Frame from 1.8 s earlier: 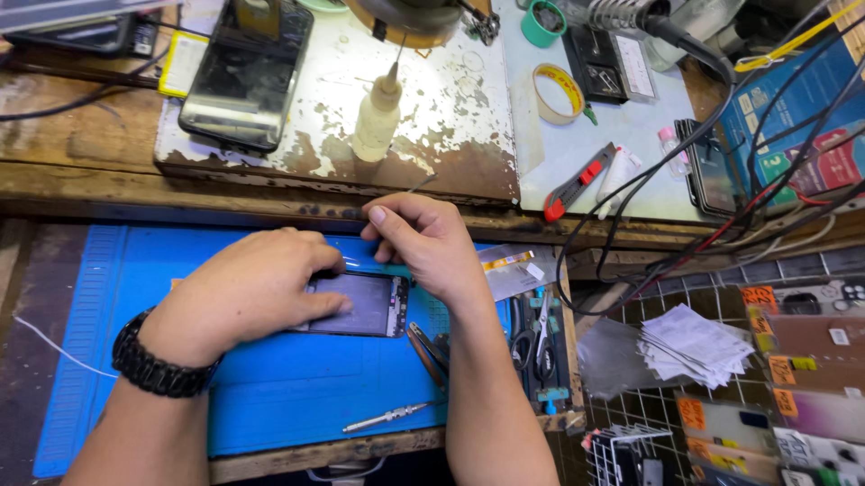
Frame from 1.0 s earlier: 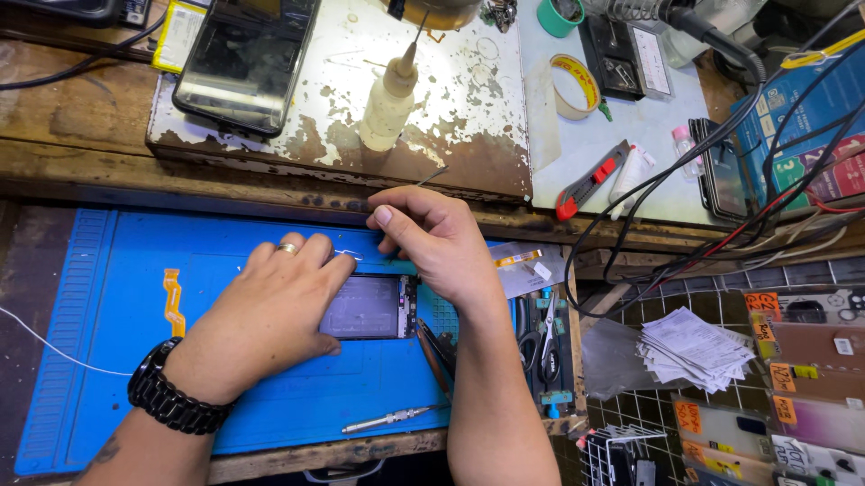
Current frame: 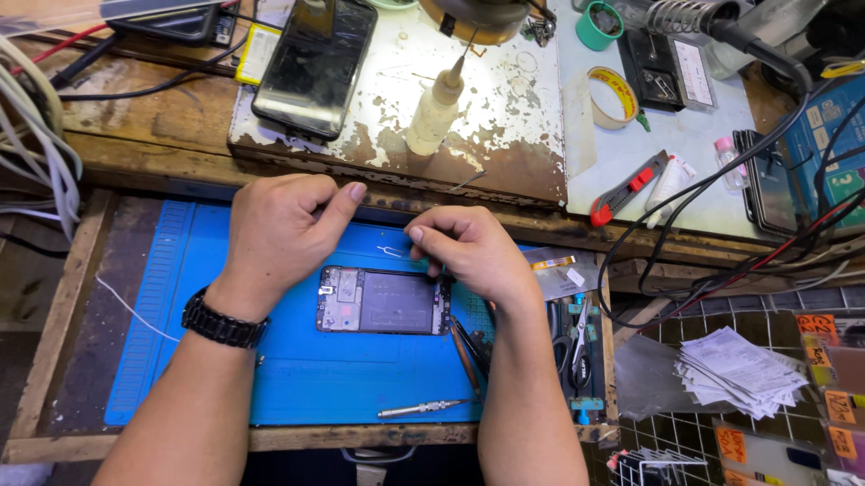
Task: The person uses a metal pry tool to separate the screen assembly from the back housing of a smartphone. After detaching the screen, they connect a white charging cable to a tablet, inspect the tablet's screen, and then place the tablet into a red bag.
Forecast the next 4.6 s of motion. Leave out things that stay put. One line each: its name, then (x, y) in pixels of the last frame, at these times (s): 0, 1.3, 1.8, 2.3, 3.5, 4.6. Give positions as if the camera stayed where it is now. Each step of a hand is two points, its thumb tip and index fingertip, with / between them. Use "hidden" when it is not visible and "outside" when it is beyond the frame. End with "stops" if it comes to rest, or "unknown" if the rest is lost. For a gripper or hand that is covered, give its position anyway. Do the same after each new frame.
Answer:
brown-handled metal pry tool: (466, 360) (460, 345) (420, 268) (416, 261) (473, 242) (443, 238)
left hand: (359, 185)/(323, 217) (362, 177)/(332, 206) (366, 183)/(331, 215) (362, 207)/(331, 223) (350, 299)/(350, 285) (365, 357)/(381, 279)
right hand: (412, 232)/(407, 244) (461, 358)/(466, 329) (421, 270)/(428, 253) (427, 250)/(430, 244) (496, 221)/(496, 217) (458, 225)/(454, 217)

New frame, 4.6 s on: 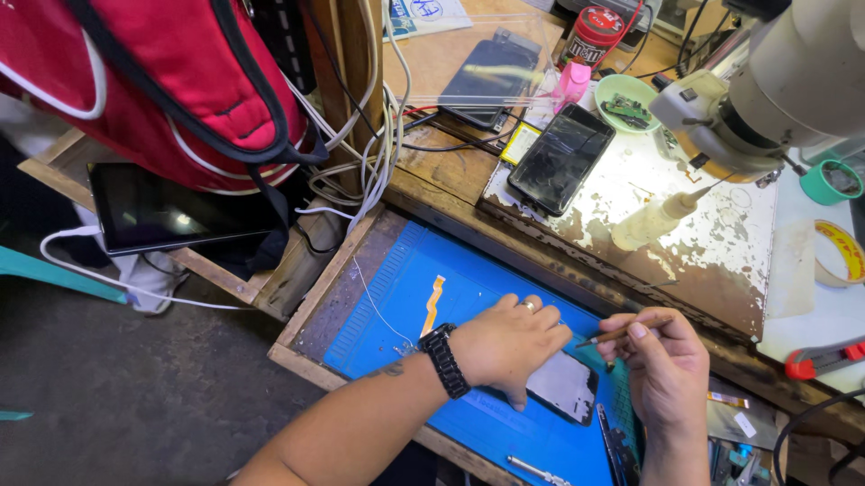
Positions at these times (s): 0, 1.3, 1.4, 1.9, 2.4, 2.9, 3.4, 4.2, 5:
smartphone frame with gray metal plate: (551, 379) (534, 368) stops
brown-handled metal pry tool: (619, 332) (618, 348) (622, 349) (641, 375) (642, 379) (642, 378) (626, 369) (606, 364) (589, 345)
left hand: (514, 408)/(551, 345) (537, 319)/(531, 320) (542, 322)/(535, 323) (532, 328)/(528, 325) (532, 328)/(528, 327) (534, 329)/(529, 330) (534, 329)/(532, 332) (536, 331)/(533, 334) (536, 322)/(531, 326)
right hand: (637, 326)/(635, 318) (613, 350)/(611, 341) (619, 355)/(616, 351) (631, 377)/(617, 365) (636, 385)/(621, 373) (636, 381)/(622, 372) (616, 372)/(601, 362) (607, 365)/(590, 357) (587, 343)/(571, 333)

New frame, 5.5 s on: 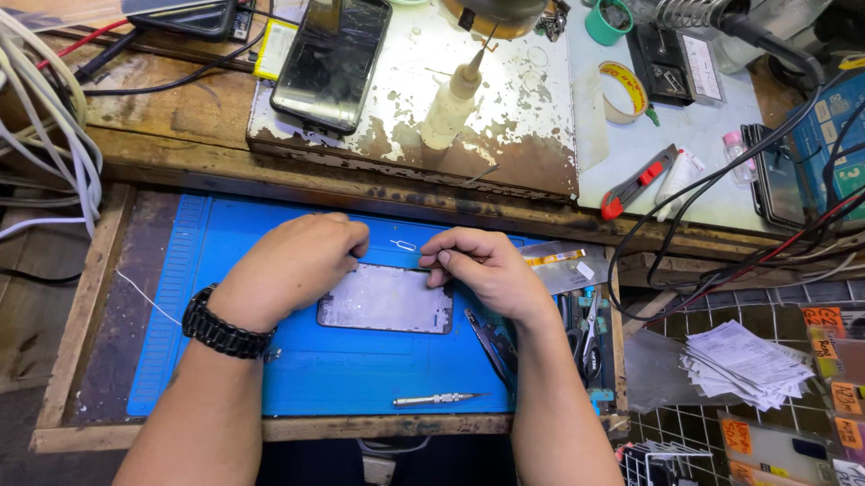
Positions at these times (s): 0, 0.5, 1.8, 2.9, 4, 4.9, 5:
brown-handled metal pry tool: (449, 259) (421, 263) (451, 256) (435, 258) (425, 257) (410, 269) (409, 269)
left hand: (351, 256)/(352, 254) (336, 251)/(332, 249) (342, 247)/(334, 248) (343, 245)/(337, 249) (345, 247)/(339, 248) (533, 402)/(517, 355) (527, 386)/(508, 341)
right hand: (441, 256)/(424, 254) (419, 261)/(401, 257) (440, 267)/(424, 253) (422, 267)/(405, 253) (417, 266)/(403, 251) (392, 270)/(378, 247) (393, 277)/(379, 251)

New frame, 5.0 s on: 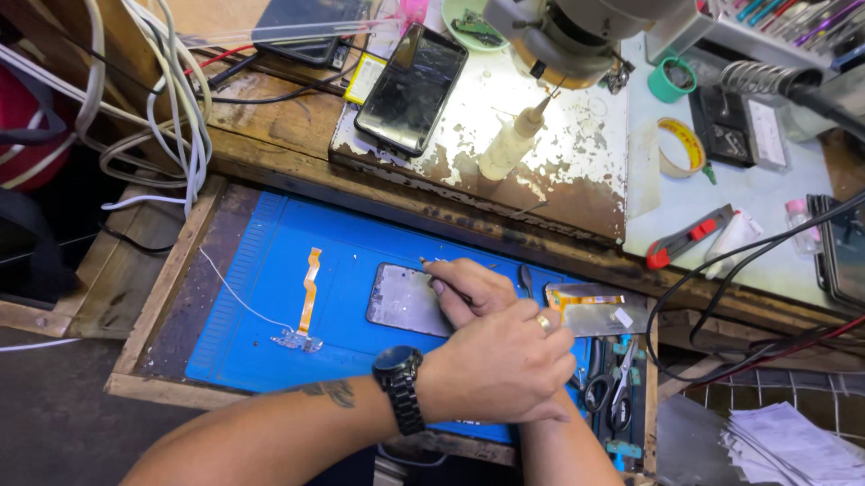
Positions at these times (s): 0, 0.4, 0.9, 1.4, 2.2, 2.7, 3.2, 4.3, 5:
smartphone frame with gray metal plate: (419, 301) (419, 301) (419, 301) (419, 301) (448, 302) stops
brown-handled metal pry tool: (453, 286) (452, 286) (449, 282) (510, 273) (541, 269) (542, 270) (528, 279) stops
left hand: (552, 415)/(538, 368) (559, 387)/(536, 363) (547, 374)/(530, 362) (493, 267)/(474, 260) (439, 270)/(438, 274) stops
right hand: (437, 292)/(428, 266) (435, 286)/(430, 265) (431, 287)/(428, 264) (486, 269)/(478, 255) (519, 273)/(518, 266) (527, 274)/(520, 268) (511, 281)/(506, 280) (508, 283)/(502, 284) (510, 289)/(506, 292)

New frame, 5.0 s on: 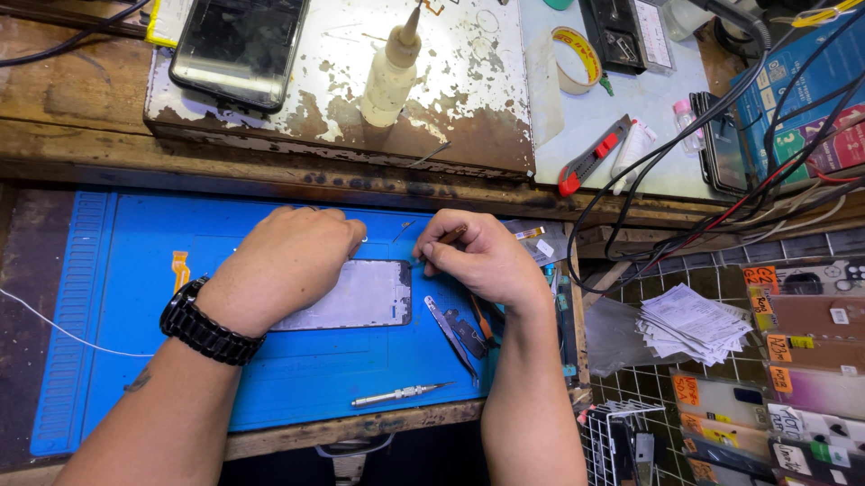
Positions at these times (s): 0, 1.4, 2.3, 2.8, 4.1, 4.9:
brown-handled metal pry tool: (445, 239) (423, 216) (427, 223) (429, 223) (423, 224) (420, 224)
right hand: (426, 249)/(422, 253) (401, 224)/(405, 230) (397, 228)/(404, 235) (400, 224)/(404, 230) (397, 229)/(402, 234) (395, 230)/(400, 235)

